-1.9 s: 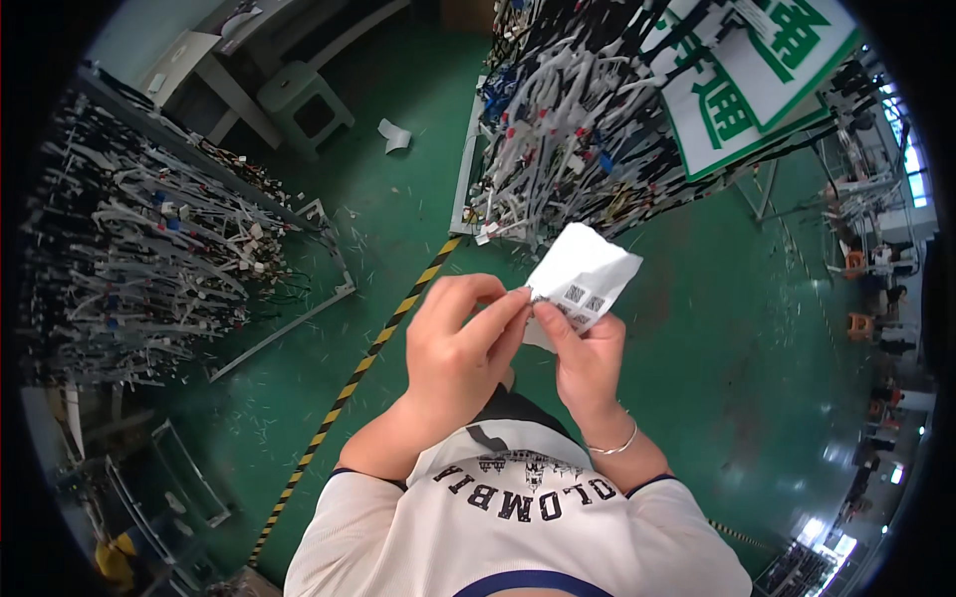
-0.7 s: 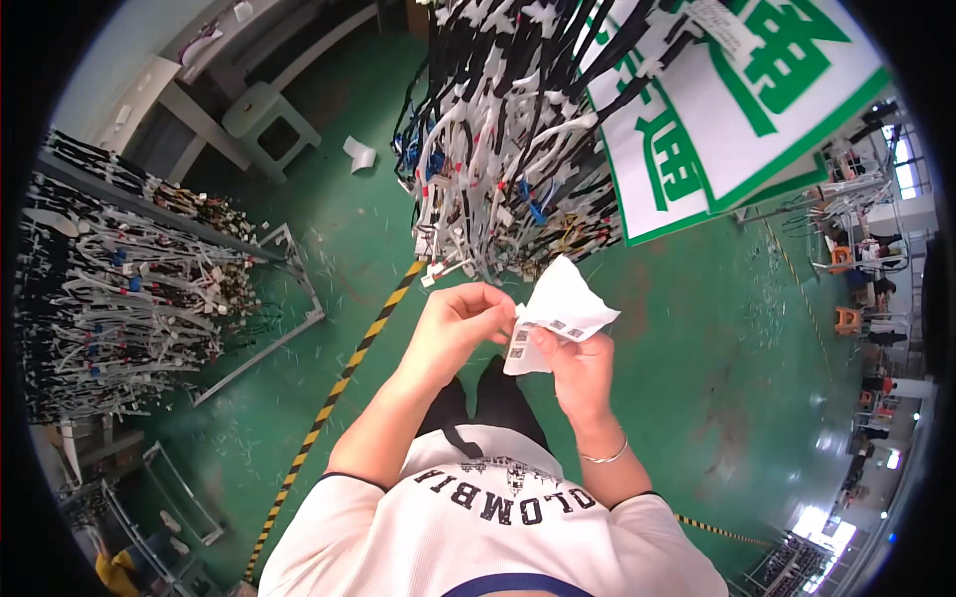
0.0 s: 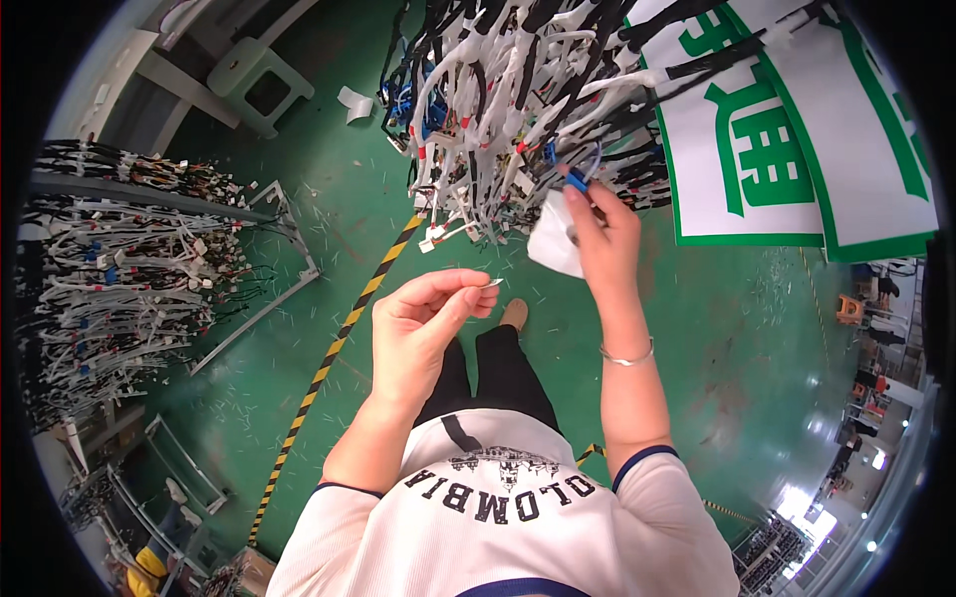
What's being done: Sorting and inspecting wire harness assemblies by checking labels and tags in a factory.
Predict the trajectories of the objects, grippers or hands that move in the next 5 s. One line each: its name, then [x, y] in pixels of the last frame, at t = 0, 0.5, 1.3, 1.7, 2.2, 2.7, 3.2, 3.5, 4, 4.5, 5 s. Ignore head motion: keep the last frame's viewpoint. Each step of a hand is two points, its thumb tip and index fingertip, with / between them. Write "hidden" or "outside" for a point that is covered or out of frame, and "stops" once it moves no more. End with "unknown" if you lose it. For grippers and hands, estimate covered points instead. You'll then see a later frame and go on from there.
white QR label backing sheet: [554, 239] [581, 348] [528, 375] [512, 416] [506, 424] [501, 410] [504, 412] [496, 411] [489, 410] [485, 403] [498, 394]
small QR code sticker: [494, 281] [519, 254] [490, 329] [478, 336] [471, 333] [481, 336] [487, 359] [485, 356] [480, 356] [479, 352] [487, 337]
black wire harness with blue and white connectors: [577, 176] [604, 276] [522, 292] [496, 352] [499, 370] [491, 357] [456, 354] [447, 360] [436, 363] [439, 362] [469, 332]
left hand: [474, 291]/[482, 275] [507, 257]/[503, 236] [476, 338]/[467, 302] [469, 346]/[457, 312] [463, 340]/[451, 315] [472, 351]/[466, 319] [471, 364]/[470, 360] [469, 365]/[463, 365] [468, 364]/[460, 365] [465, 359]/[458, 361] [475, 342]/[469, 332]
right hand: [569, 194]/[568, 179] [600, 300]/[573, 281] [530, 322]/[514, 291] [510, 383]/[492, 344] [505, 399]/[494, 355] [503, 383]/[495, 340] [490, 379]/[476, 323] [483, 381]/[474, 326] [479, 381]/[469, 327] [476, 376]/[468, 325] [483, 360]/[478, 306]

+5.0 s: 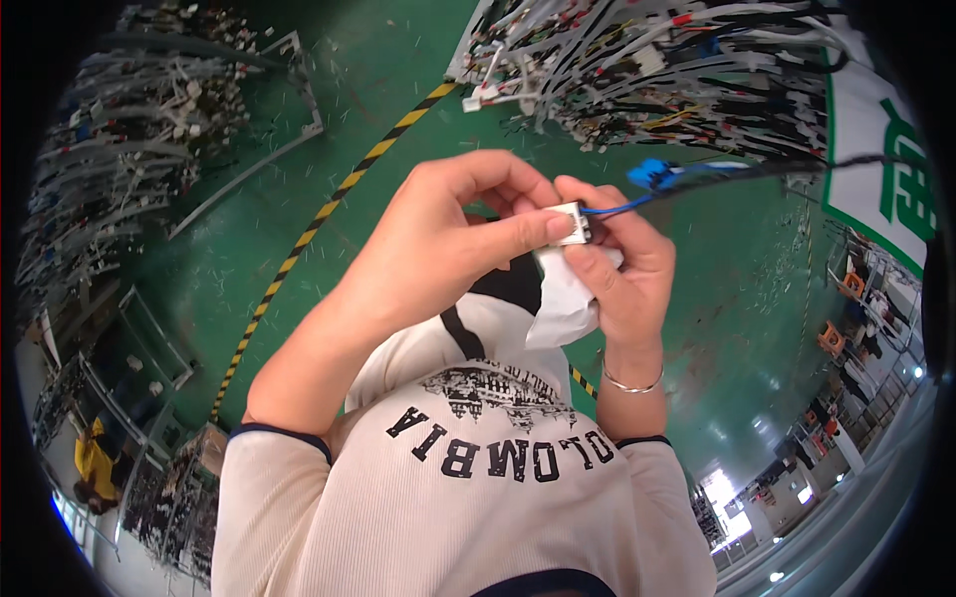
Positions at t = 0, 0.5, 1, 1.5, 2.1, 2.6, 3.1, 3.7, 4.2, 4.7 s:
white QR label backing sheet: [565, 298] [619, 224] [595, 270] [512, 252] [526, 233] [488, 256] [524, 248] [536, 288] [538, 295] [543, 361]
black wire harness with blue and white connectors: [624, 206] [709, 166] [726, 91] hidden hidden hidden hidden hidden hidden hidden
black wire harness with blue and white connectors: hidden hidden [602, 95] [593, 164] [595, 173] [595, 212] [598, 211] [599, 214] [597, 230] [588, 227]
small QR code sticker: hidden hidden hidden hidden hidden [495, 256] [510, 241] [518, 263] [516, 270] [571, 285]
left hand: [555, 225]/[542, 212] [639, 104]/[607, 73] [588, 135]/[579, 109] [531, 230]/[526, 192] [479, 236]/[498, 205] [430, 225]/[427, 207] [498, 268]/[494, 242] [498, 273]/[499, 257] [503, 273]/[501, 263] [515, 297]/[538, 291]
right hand: [554, 251]/[565, 181] [650, 179]/[644, 165] [628, 247]/[611, 196] [538, 280]/[535, 216] [536, 257]/[549, 214] [543, 269]/[522, 248] [552, 268]/[539, 243] [552, 276]/[547, 250] [539, 291]/[542, 260] [543, 336]/[576, 280]

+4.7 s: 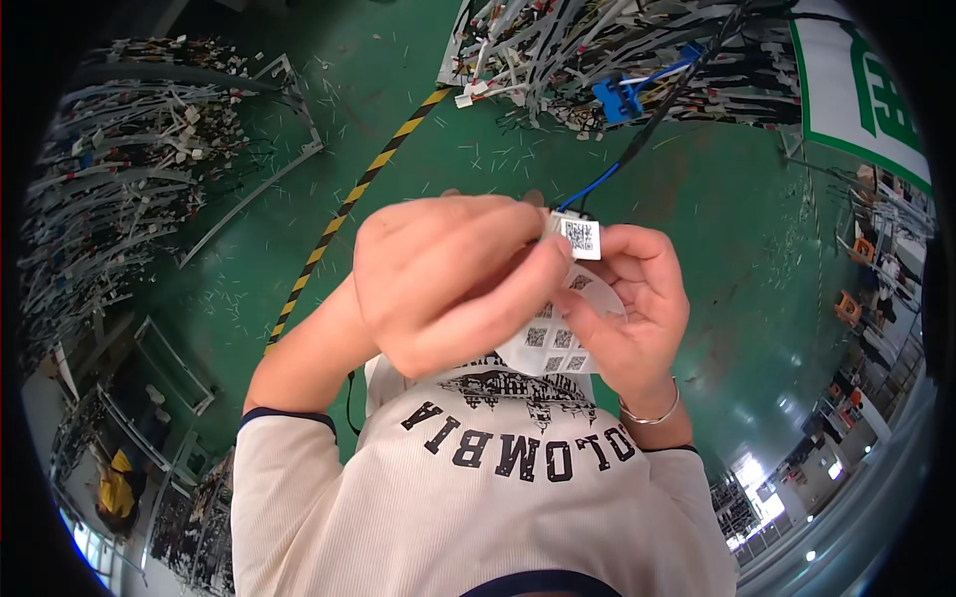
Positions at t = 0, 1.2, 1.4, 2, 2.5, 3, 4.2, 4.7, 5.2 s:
white QR label backing sheet: [560, 325] [562, 329] [563, 330] [561, 331] [561, 327] [560, 314] [680, 245] [637, 207] [496, 330]
black wire harness with blue and white connectors: [592, 185] [589, 189] [586, 189] [585, 188] [583, 184] [583, 174] [751, 167] [695, 124] hidden
small QR code sticker: [580, 237] [562, 246] [561, 240] [561, 245] [557, 237] [557, 220] [732, 199] hidden hidden
left hand: [525, 257]/[547, 243] [519, 259]/[537, 244] [513, 251]/[532, 239] [503, 249]/[526, 248] [505, 242]/[528, 239] [504, 236]/[523, 223] unknown

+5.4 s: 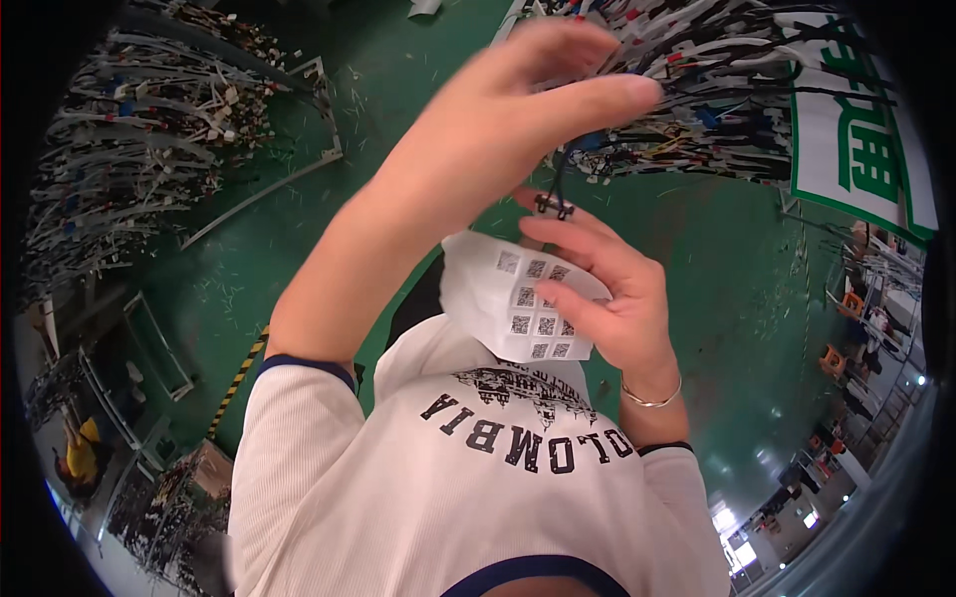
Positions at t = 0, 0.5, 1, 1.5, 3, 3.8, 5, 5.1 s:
white QR label backing sheet: [518, 298] [532, 265] [526, 274] [559, 244] [559, 294] [584, 335] [582, 329] [582, 328]
black wire harness with blue and white connectors: [559, 176] [588, 169] [596, 164] [608, 165] [614, 191] [621, 202] stops
small QR code sticker: hidden hidden hidden [565, 216] [545, 248] [608, 275] [592, 253] [592, 251]
left hand: [621, 82]/[616, 59] [575, 197]/[567, 154] [583, 182]/[598, 138] [544, 239]/[548, 209] [537, 248]/[535, 245] [565, 290]/[584, 258] [555, 264]/[582, 240] [554, 263]/[582, 239]
right hand: [540, 293]/[525, 231] [561, 247]/[549, 223] [563, 272]/[551, 237] [569, 251]/[585, 217] [581, 274]/[600, 248] [595, 282]/[620, 224] [577, 282]/[611, 227] [578, 281]/[608, 228]

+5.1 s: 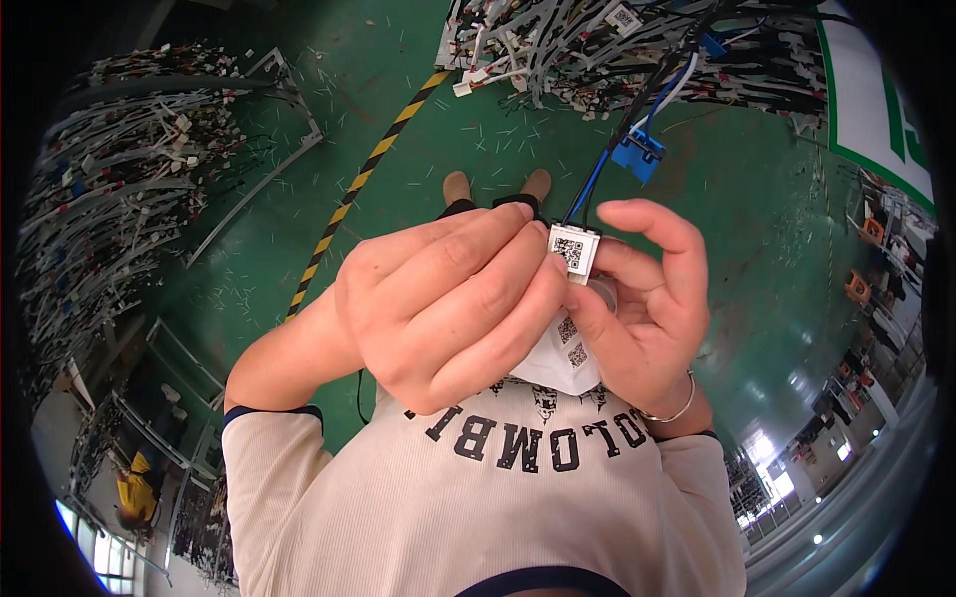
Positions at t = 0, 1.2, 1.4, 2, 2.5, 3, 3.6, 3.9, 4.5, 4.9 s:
white QR label backing sheet: [565, 349] [547, 260] [489, 320] [464, 261] [460, 235] [522, 232] [539, 272] [558, 288] [537, 308] [528, 315]
black wire harness with blue and white connectors: hidden [446, 15] [506, 84] [561, 78] [597, 79] [617, 104] [588, 90] [584, 102] [562, 126] [560, 135]
small QR code sticker: hidden hidden hidden hidden hidden [508, 220] [507, 160] [570, 183] [544, 194] [539, 202]
left hand: [522, 274]/[546, 253] outside [492, 22]/[495, 24] [465, 247]/[434, 120] [445, 211]/[392, 111] [485, 247]/[486, 217] [458, 181]/[468, 161] [518, 186]/[538, 166] [506, 209]/[500, 179] [501, 226]/[497, 190]
right hand: [558, 286]/[589, 218] [567, 222]/[565, 181] [515, 271]/[479, 227] [529, 235]/[499, 157] [540, 234]/[548, 133] [538, 235]/[558, 151] [599, 192]/[587, 174] [608, 187]/[611, 139] [539, 233]/[558, 146] [534, 246]/[553, 154]

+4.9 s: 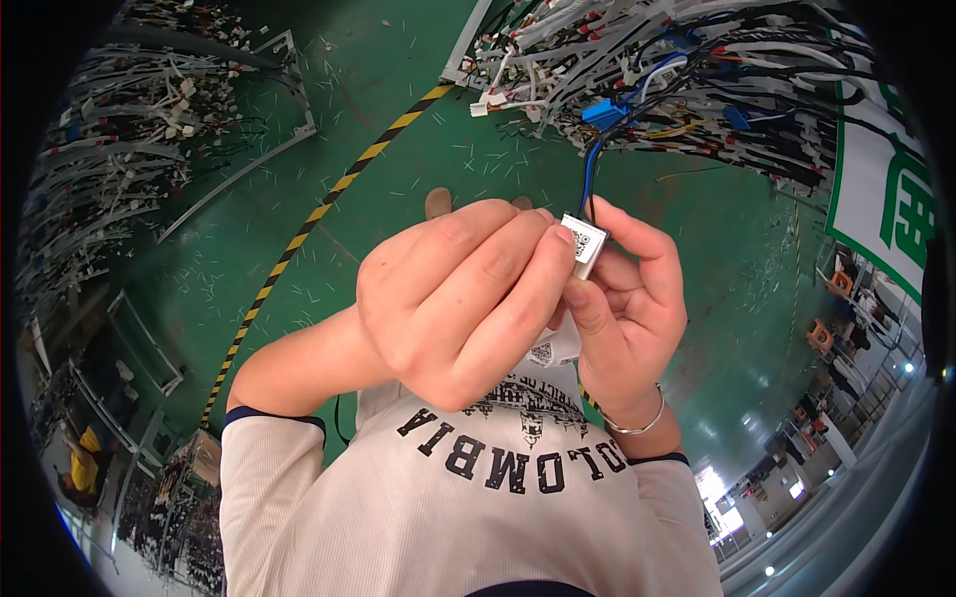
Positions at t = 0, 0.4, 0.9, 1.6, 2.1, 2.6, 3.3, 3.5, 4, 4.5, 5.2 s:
white QR label backing sheet: [554, 346] [554, 345] [553, 346] [566, 328] [576, 316] [602, 232] [513, 223] [475, 181] [369, 108] [334, 132] [293, 96]
black wire harness with blue and white connectors: [590, 179] [587, 180] [579, 186] [581, 183] [607, 158] [646, 105] hidden hidden hidden hidden hidden
small QR code sticker: [581, 243] [579, 245] [572, 251] [576, 240] [608, 212] hidden hidden hidden hidden hidden hidden
black wire harness with blue and white connectors: hidden hidden hidden hidden hidden outside outside [480, 62] [429, 58] [433, 66] [428, 93]
left hand: [538, 259]/[556, 228] [537, 263]/[555, 229] [522, 270]/[538, 239] [506, 279]/[537, 228] [537, 271]/[617, 203] outside outside [453, 87]/[448, 57] [355, 92]/[351, 20] [353, 83]/[372, 54] [291, 39]/[306, 7]

